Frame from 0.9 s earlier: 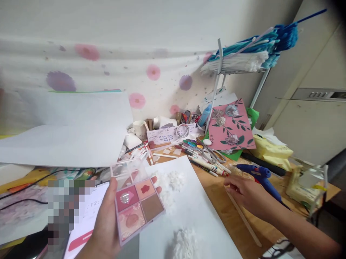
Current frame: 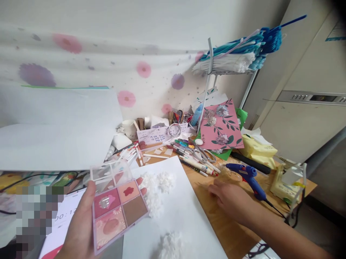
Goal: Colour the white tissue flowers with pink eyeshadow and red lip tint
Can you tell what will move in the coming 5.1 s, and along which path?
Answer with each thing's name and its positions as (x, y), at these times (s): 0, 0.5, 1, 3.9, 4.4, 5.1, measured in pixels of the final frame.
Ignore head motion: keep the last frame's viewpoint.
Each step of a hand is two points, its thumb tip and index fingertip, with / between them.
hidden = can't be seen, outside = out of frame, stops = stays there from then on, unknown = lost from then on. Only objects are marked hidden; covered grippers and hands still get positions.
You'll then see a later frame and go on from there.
pink eyeshadow palette with clear lid: (116, 204) (119, 205) (141, 228) hidden hidden (105, 197)
pink floral paper sheet: (221, 126) (221, 126) (221, 126) (214, 103) (210, 110) (209, 110)
left hand: (98, 182)/(118, 176) (101, 181)/(124, 178) (123, 188)/(147, 188) unknown
right hand: (221, 196)/(213, 198) (195, 184)/(187, 184) (190, 187)/(185, 179) (224, 102)/(226, 99) (224, 110)/(227, 105) (184, 151)/(184, 147)

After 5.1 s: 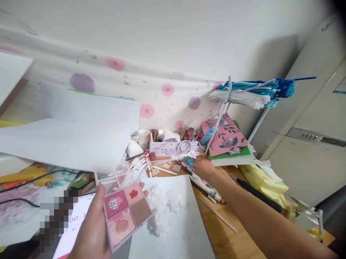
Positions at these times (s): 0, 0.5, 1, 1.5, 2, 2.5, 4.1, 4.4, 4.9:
pink eyeshadow palette with clear lid: (123, 205) (124, 204) (106, 195) (89, 193) (68, 188) (69, 188) (62, 187) (65, 188) (133, 205)
scissors with blue handles: (189, 163) (200, 159) (205, 163) (211, 168) stops
bunch of white markers with coloured caps: (138, 165) (138, 165) (138, 165) (134, 170) (138, 172) (141, 170) hidden (151, 166) (161, 171)
left hand: (112, 186)/(128, 182) (112, 185)/(128, 181) (90, 179)/(113, 171) (63, 184)/(92, 171) (36, 182)/(71, 166) (31, 183)/(68, 166) (8, 189)/(61, 164) (25, 182)/(69, 164) (115, 184)/(142, 180)
right hand: (193, 170)/(193, 165) (200, 160)/(201, 156) unknown

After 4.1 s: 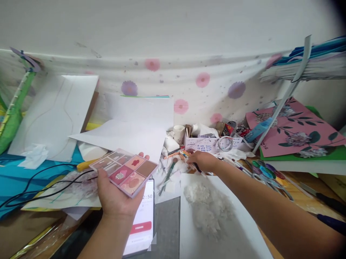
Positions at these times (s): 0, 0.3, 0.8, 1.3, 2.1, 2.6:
pink eyeshadow palette with clear lid: (126, 171) (128, 172) (181, 198) outside outside outside
smartphone with lit timer screen: (141, 218) (141, 218) (141, 218) (141, 218) (141, 210) outside
bunch of white markers with coloured caps: hidden (188, 160) (200, 167) stops
left hand: (99, 168)/(124, 153) (107, 164)/(129, 154) (164, 175)/(186, 175) (235, 250)/outside (152, 232)/(142, 192) outside/(117, 235)

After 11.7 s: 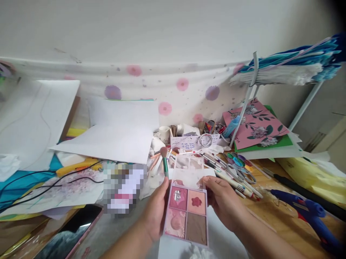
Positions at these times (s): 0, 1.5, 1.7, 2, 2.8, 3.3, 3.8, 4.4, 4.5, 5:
pink eyeshadow palette with clear lid: (187, 205) (170, 230) (174, 216) (171, 201) (188, 199) (169, 173) (169, 177) stops
green-handled makeup brush: (165, 165) (155, 153) (168, 154) (190, 156) (227, 174) (222, 150) (211, 161) (205, 168) stops
left hand: (169, 175)/(186, 184) (164, 157)/(162, 161) (168, 166)/(180, 175) (153, 171)/(174, 178) (165, 185)/(205, 201) (163, 171)/(175, 171) stops
right hand: (201, 177)/(202, 189) (146, 191)/(145, 196) (152, 170)/(151, 177) (197, 153)/(193, 157) (202, 168)/(204, 177) (214, 150)/(212, 151) (206, 160)/(205, 163) (202, 166)/(201, 169) (204, 168)/(202, 170) (206, 167)/(203, 170)

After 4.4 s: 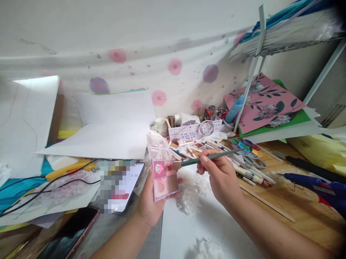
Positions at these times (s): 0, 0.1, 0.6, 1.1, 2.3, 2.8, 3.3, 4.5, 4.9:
pink eyeshadow palette with clear lid: (163, 170) (162, 170) (164, 170) (164, 170) (166, 169) (172, 171) (171, 170) (180, 155) (180, 156)
green-handled makeup brush: (205, 158) (206, 160) (208, 159) (208, 161) (199, 171) (211, 167) (210, 170) (221, 169) (214, 175)
left hand: (155, 166)/(172, 164) (154, 165)/(172, 163) (156, 165)/(173, 163) (157, 166)/(174, 164) (157, 165)/(176, 168) (164, 169)/(178, 167) (169, 168)/(176, 162) (177, 158)/(184, 159) (178, 158)/(184, 159)
right hand: (202, 156)/(201, 159) (205, 157)/(203, 160) (207, 156)/(204, 161) (207, 158)/(203, 163) (191, 175)/(188, 172) (202, 169)/(198, 167) (201, 171)/(198, 174) (212, 168)/(207, 169) (208, 175)/(203, 179)

